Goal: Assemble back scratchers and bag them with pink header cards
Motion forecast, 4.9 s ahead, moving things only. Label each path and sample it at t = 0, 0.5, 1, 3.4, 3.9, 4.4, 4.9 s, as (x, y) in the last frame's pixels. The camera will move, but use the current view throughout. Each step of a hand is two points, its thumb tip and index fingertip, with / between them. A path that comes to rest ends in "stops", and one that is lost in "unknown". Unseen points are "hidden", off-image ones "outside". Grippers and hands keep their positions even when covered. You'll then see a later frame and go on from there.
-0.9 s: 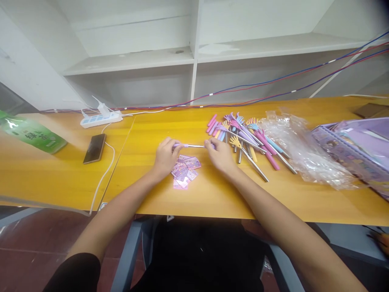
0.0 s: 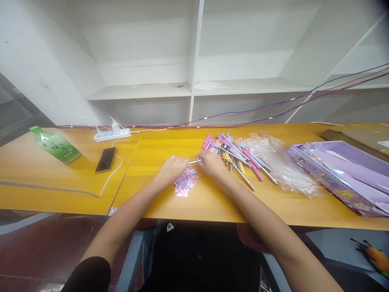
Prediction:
purple telescopic back scratcher: (193, 162) (195, 160) (215, 172) (206, 182) (207, 178) (195, 165) (190, 177)
left hand: (188, 165)/(184, 165) (150, 156)/(142, 161) (142, 167)/(138, 170) (130, 175)/(130, 180) (131, 175)/(132, 179) (153, 169)/(155, 172) (180, 181)/(178, 181)
right hand: (199, 158)/(200, 161) (244, 164)/(243, 169) (290, 168)/(289, 175) (271, 185)/(275, 190) (268, 180)/(272, 184) (231, 166)/(228, 169) (196, 177)/(198, 179)

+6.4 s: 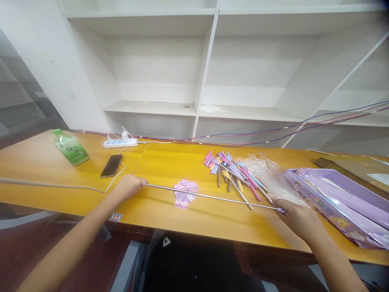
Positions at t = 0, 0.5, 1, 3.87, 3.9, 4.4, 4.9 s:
purple telescopic back scratcher: (211, 197) (210, 178) (189, 181) (184, 164) (184, 164) (190, 171) (191, 184)
clear plastic bag: hidden hidden hidden (204, 150) (199, 151) (181, 194) (173, 190)
left hand: (141, 182)/(140, 186) (152, 170)/(151, 173) (178, 180)/(177, 182) unknown

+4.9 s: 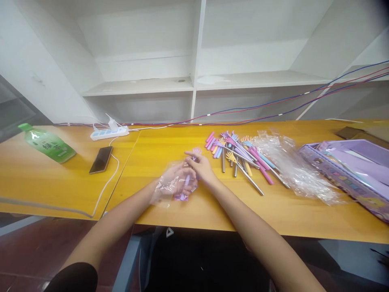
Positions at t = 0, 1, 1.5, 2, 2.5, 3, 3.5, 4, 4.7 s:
purple telescopic back scratcher: (190, 174) (201, 179) (201, 167) (204, 165) (202, 165) stops
clear plastic bag: (168, 183) (161, 173) (157, 169) (150, 145) (151, 144) (157, 154) (156, 152) (158, 151) (162, 153)
right hand: (186, 157)/(185, 152) (188, 162)/(195, 161) (186, 163)/(183, 163) (188, 162)/(187, 164) (189, 162)/(184, 162) (189, 160)/(185, 161) (190, 159)/(187, 161) stops

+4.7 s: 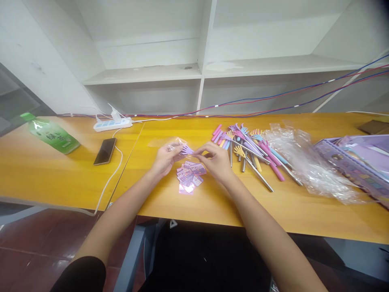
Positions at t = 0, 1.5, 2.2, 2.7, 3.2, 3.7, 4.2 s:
purple telescopic back scratcher: (206, 158) (179, 150) (173, 141) (178, 147) (167, 138) (177, 135) (179, 135)
clear plastic bag: (167, 145) (169, 145) (171, 139) (176, 145) (165, 134) (174, 130) (175, 126)
left hand: (184, 146)/(181, 146) (190, 156)/(187, 151) (198, 166)/(195, 159) (191, 157)/(191, 160) (185, 147)/(186, 146) (188, 151)/(193, 154) (193, 167)/(196, 161)
right hand: (194, 153)/(195, 155) (190, 154)/(196, 154) (188, 159)/(189, 160) (189, 159)/(186, 156) (191, 160)/(187, 157) (188, 159)/(188, 159) (188, 161)/(189, 145)

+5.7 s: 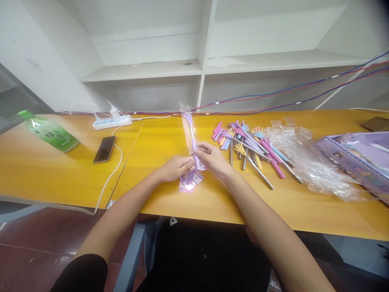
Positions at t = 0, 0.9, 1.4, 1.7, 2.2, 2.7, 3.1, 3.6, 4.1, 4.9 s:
purple telescopic back scratcher: (193, 142) (172, 170) (174, 174) (172, 176) (172, 188) (172, 192) (172, 194) (173, 194) stops
clear plastic bag: (191, 137) (172, 164) (174, 170) (173, 171) (172, 185) (172, 188) (172, 189) (173, 190) (173, 190) (176, 190)
pink header card: hidden (197, 164) (198, 160) (200, 152) (197, 149) (194, 150) (193, 149) (195, 147) (192, 151) (191, 154)
left hand: (195, 161)/(187, 172) (179, 146)/(170, 138) (184, 153)/(179, 136) (183, 153)/(180, 135) (189, 159)/(192, 145) (196, 161)/(197, 149) (192, 160)/(193, 147) (189, 158)/(193, 148) stops
right hand: (194, 152)/(193, 148) (195, 166)/(195, 156) (199, 163)/(196, 157) (198, 149)/(198, 152) (198, 144)/(196, 148) (195, 147)/(196, 148) (195, 146)/(199, 148) (198, 146)/(200, 146) (195, 149)/(197, 148) (195, 152)/(193, 150)

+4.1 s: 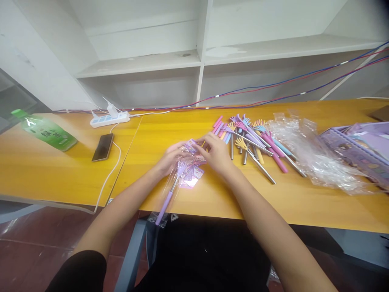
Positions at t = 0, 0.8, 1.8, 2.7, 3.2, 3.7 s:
purple telescopic back scratcher: (171, 192) (174, 192) (176, 191) (177, 188) (177, 189) (183, 181)
clear plastic bag: (172, 187) (175, 187) (177, 185) (177, 184) (177, 184) (183, 176)
pink header card: (191, 147) (189, 150) (188, 149) (185, 146) (186, 146) (178, 142)
left hand: (188, 155)/(193, 144) (186, 156)/(194, 141) (192, 156)/(192, 135) (191, 150)/(188, 148) (189, 145)/(187, 148) unknown
right hand: (194, 145)/(195, 144) (193, 147)/(192, 146) (195, 144)/(195, 141) (193, 150)/(191, 151) (190, 149)/(197, 152) (190, 147)/(191, 154)

